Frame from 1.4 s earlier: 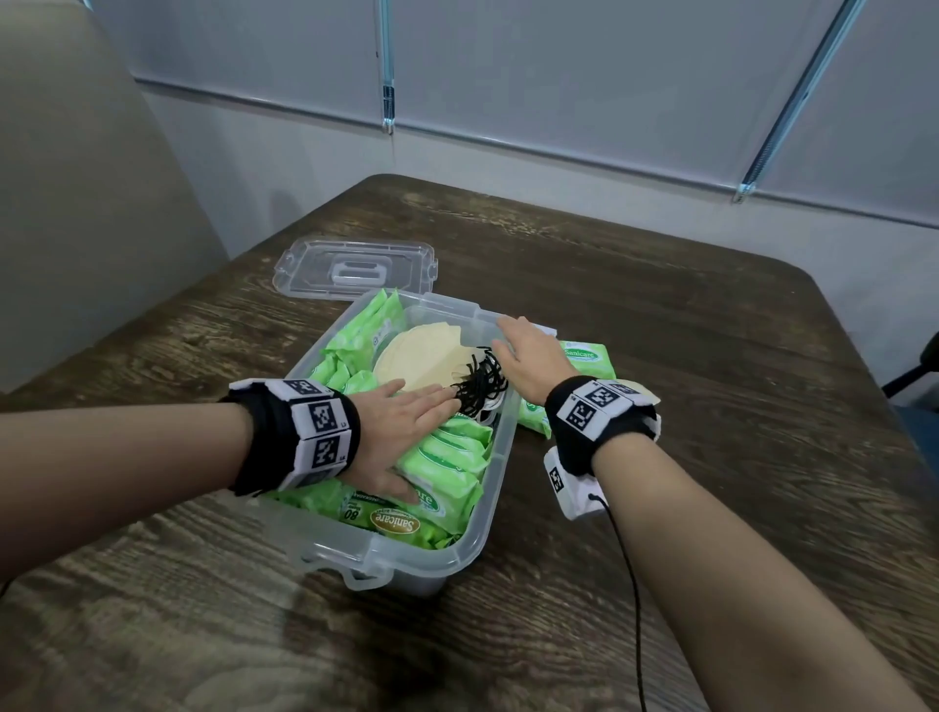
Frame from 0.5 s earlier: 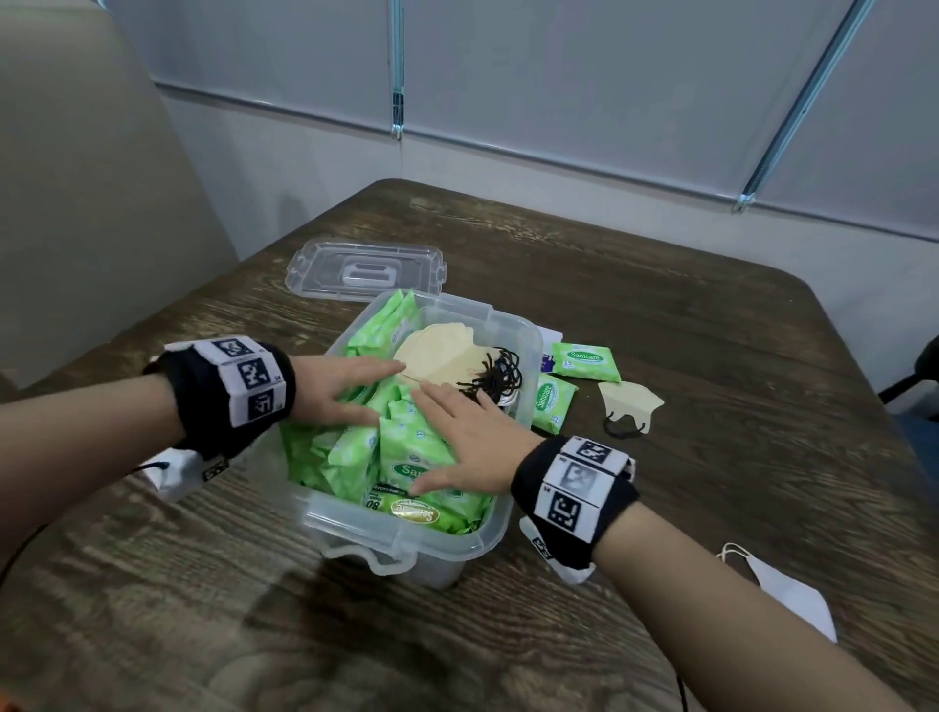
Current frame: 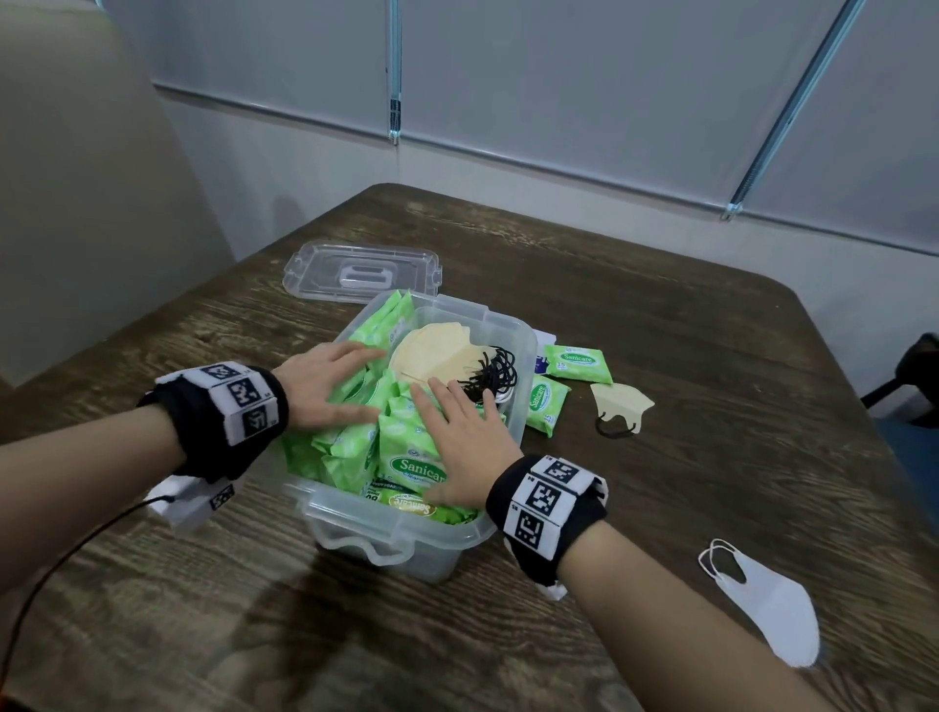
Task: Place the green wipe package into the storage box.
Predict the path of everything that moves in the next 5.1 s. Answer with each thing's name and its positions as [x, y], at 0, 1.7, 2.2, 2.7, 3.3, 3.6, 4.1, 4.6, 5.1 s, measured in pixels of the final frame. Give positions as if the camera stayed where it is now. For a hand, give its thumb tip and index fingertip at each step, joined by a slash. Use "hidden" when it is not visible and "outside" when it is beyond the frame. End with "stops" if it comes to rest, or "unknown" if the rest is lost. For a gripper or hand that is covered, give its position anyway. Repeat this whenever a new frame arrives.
clear plastic storage box: [403, 435] [346, 405] [336, 397] stops
green wipe package: [546, 404] [546, 404] [531, 389] [532, 374] [563, 355] [556, 363] [559, 361] [476, 370] [483, 406]
green wipe package: [577, 363] [577, 363] [577, 363] [577, 363] [568, 354] [554, 376] [554, 377] [519, 393] [477, 413]
green wipe package: hidden [474, 359] [474, 359] [474, 359] [474, 359] [474, 359] [474, 359] [461, 385] [465, 400]
left hand: [392, 420]/[386, 350] [363, 286]/[347, 271] [320, 292]/[320, 275] [318, 283]/[320, 281] [320, 285]/[323, 271] [323, 284]/[324, 271] [326, 283]/[327, 269] [328, 281]/[333, 265] [334, 280]/[327, 266]
right hand: [417, 488]/[413, 380] [441, 398]/[479, 381] [524, 379]/[556, 390] [517, 380]/[530, 388] [566, 363]/[572, 367] [567, 380]/[556, 337] [564, 383]/[558, 343] [471, 384]/[448, 361] [468, 422]/[477, 398]

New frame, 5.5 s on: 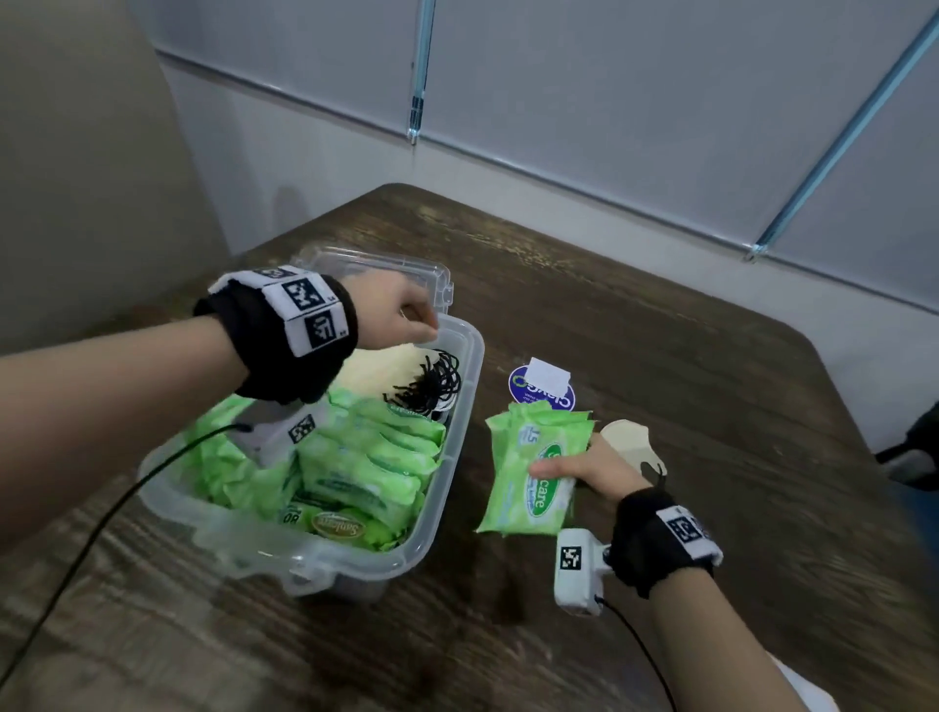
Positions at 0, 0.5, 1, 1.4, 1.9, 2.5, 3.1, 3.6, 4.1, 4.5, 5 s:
green wipe package: [531, 476] [501, 455] [360, 417] [315, 357] [308, 343] [359, 484] [334, 525] [352, 523] [344, 522] [354, 522] [336, 517]
green wipe package: [531, 448] [472, 456] [359, 491] [271, 471] [311, 503] hidden hidden [274, 524] stops
green wipe package: [514, 440] [453, 440] [394, 510] [352, 438] [338, 478] hidden hidden [299, 487] stops
left hand: [437, 330]/[433, 328] [492, 403]/[515, 443] [336, 413]/[393, 383] [318, 366]/[332, 337] [286, 378]/[341, 318] [325, 497]/[353, 446] [311, 526]/[355, 493] [315, 531]/[347, 517] [299, 523]/[323, 511] [311, 513]/[323, 511] [341, 446]/[360, 387]
right hand: [525, 483]/[519, 454] [511, 440]/[481, 395] [349, 502]/[365, 415] [315, 500]/[311, 445] [355, 525]/[370, 457] [416, 527]/[413, 456] [358, 511]/[368, 507] [354, 532]/[367, 515] [375, 541]/[376, 531] [366, 455]/[400, 406] [383, 439]/[416, 398]

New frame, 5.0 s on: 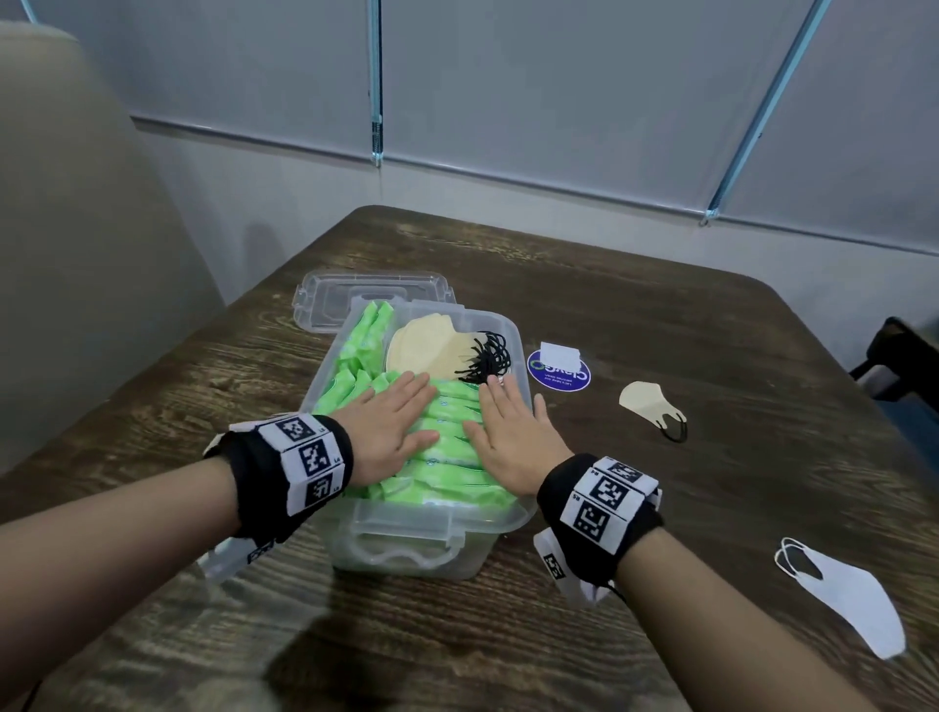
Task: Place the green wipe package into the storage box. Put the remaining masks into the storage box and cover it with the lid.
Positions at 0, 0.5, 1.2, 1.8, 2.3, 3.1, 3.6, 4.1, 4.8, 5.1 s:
beige mask with black ear loops: [651, 405] [651, 405] [651, 405] [651, 405] [651, 405] [635, 450] [655, 466] [653, 460] [746, 414] [691, 387]
white mask: [854, 599] [854, 599] [854, 599] [854, 599] [834, 583] [750, 497] [777, 520] [774, 489] [798, 408] [745, 344]
left hand: [436, 432]/[433, 381] [414, 431]/[405, 378] [365, 436]/[359, 394] [683, 434]/[679, 445] [657, 426]/[654, 427] [640, 427]/[614, 424] [645, 467]/[605, 446] [645, 460]/[634, 452] [763, 391]/[742, 387] [695, 346]/[668, 346]
right hand: [468, 420]/[482, 382] [466, 421]/[483, 386] [393, 448]/[390, 402] [735, 505]/[715, 499] [812, 579]/[829, 585] [749, 493]/[738, 480] [770, 517]/[760, 511] [769, 486]/[767, 479] [747, 422]/[734, 407] [733, 325]/[673, 343]

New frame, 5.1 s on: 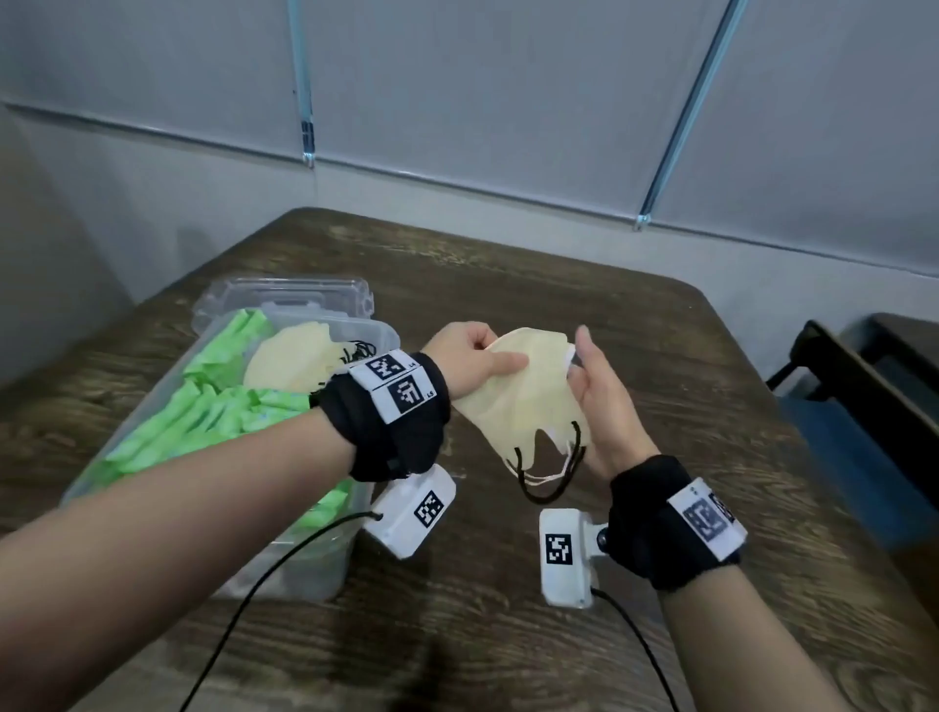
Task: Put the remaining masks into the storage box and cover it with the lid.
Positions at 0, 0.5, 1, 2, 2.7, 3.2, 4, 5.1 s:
beige mask with black ear loops: [525, 399] [290, 324] [200, 296] [172, 239] [169, 243] [225, 251] [170, 237] [162, 249]
white mask: [568, 357] [335, 270] [238, 260] [202, 197] [211, 208] [272, 244] [209, 198] [222, 221]
stack of beige masks: [301, 358] [307, 367] [313, 376] [309, 370] [299, 366] [300, 325] [306, 366] [316, 357]
left hand: [530, 358]/[498, 359] [312, 300]/[289, 291] [221, 283]/[219, 275] [203, 227]/[189, 218] [208, 234]/[194, 227] [269, 266]/[271, 260] [189, 208]/[200, 207] [211, 231]/[217, 233]
right hand: [561, 337]/[515, 354] [339, 287]/[351, 321] [293, 358]/[318, 350] [306, 386]/[319, 353] [318, 369]/[311, 354] [295, 331]/[300, 306] [283, 381]/[300, 329] [317, 377]/[307, 342]

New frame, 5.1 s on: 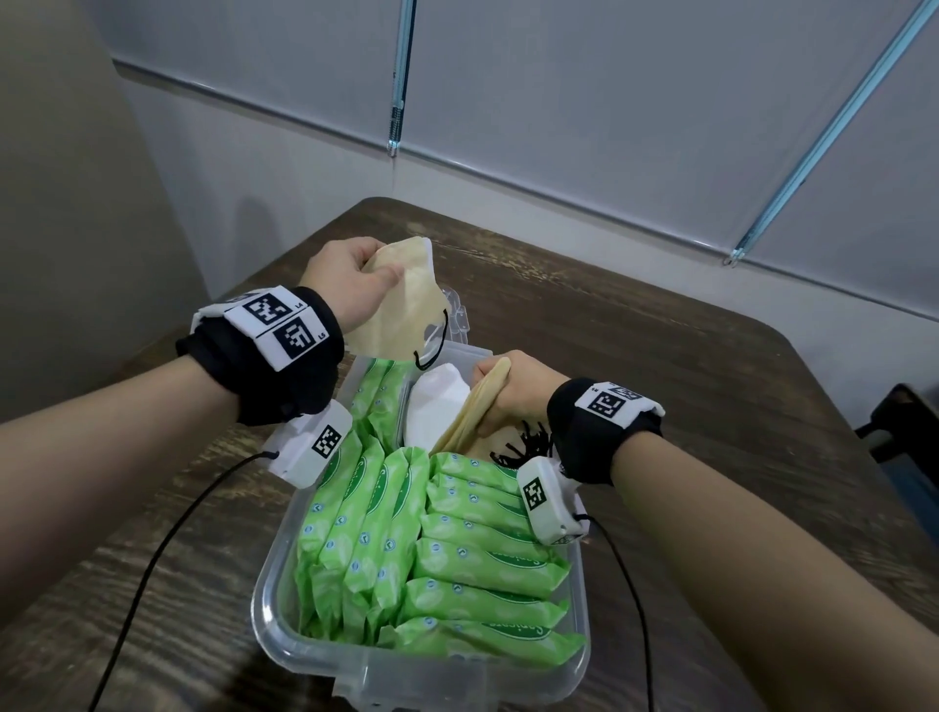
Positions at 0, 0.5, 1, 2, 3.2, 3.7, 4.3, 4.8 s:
clear plastic storage box: [425, 521] [425, 521] [425, 521] [425, 521] [425, 521] [435, 515] [480, 521] [489, 518]
beige mask with black ear loops: [399, 301] [460, 349] [464, 356] [446, 409] [530, 424] stops
stack of beige masks: [481, 411] [488, 379] [480, 380] [453, 416] [453, 415] [541, 448] stops
left hand: [399, 260]/[403, 262] [483, 320]/[491, 330] [482, 335]/[490, 322] [432, 401]/[441, 354] [380, 353]/[364, 334] [402, 346]/[391, 354] [363, 359]/[360, 351] [364, 371]/[370, 358]
right hand: [486, 437]/[490, 401] [483, 397]/[466, 368] [471, 385]/[473, 336] [492, 420]/[490, 389] [512, 439]/[511, 442] [558, 422]/[560, 412] [599, 428]/[599, 412] [601, 431]/[591, 410]

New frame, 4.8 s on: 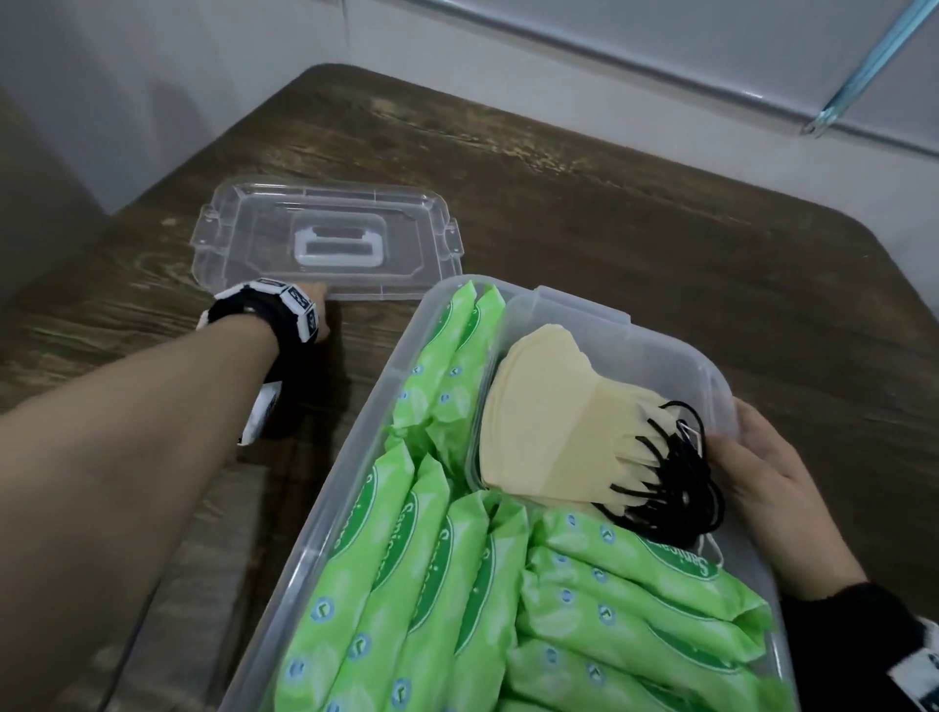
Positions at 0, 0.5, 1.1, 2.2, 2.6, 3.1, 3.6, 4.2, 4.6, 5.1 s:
clear plastic storage box: [514, 536] [514, 536] [514, 536] [514, 536] [506, 552] [509, 596] [537, 668] [660, 667] [691, 698] [691, 698]
clear plastic lid with handle: [329, 241] [328, 244] outside [556, 665] [555, 639] [567, 685] outside [715, 636] [723, 624] [718, 628]
left hand: [316, 329]/[323, 307] [324, 252]/[344, 224] unknown
right hand: [687, 433]/[671, 399] [683, 431]/[672, 392] [731, 465]/[733, 435] [852, 540]/[851, 485] [831, 476]/[805, 471] [850, 514]/[814, 488] [928, 613]/[900, 583] outside outside/[892, 673] outside

